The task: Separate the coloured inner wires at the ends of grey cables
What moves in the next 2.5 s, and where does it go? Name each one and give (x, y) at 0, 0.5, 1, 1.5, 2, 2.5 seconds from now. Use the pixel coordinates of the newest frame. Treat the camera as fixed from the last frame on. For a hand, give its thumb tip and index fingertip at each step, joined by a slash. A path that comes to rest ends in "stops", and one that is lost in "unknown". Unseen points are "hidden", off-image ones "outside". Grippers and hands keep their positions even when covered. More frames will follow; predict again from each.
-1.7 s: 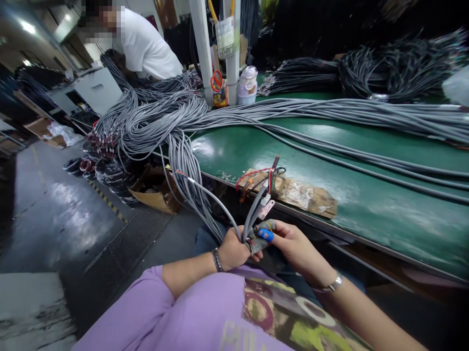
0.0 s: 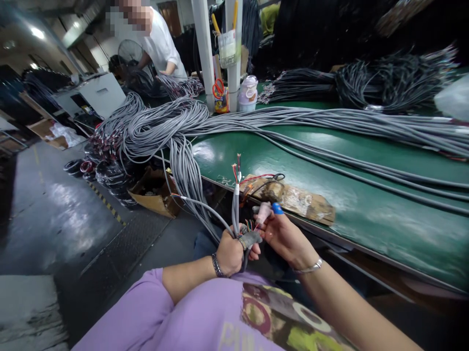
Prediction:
bunch of grey cables with coloured wire ends: (237, 228) (237, 225) (237, 224) (237, 226) (245, 238) (238, 237)
left hand: (259, 231)/(254, 239) (258, 225)/(254, 234) (260, 225)/(256, 234) (260, 227)/(254, 237) (268, 249)/(259, 256) (260, 239)/(255, 247)
right hand: (273, 205)/(262, 214) (269, 206)/(259, 216) (273, 204)/(253, 215) (279, 205)/(261, 212) (256, 236)/(258, 244) (257, 236)/(260, 243)

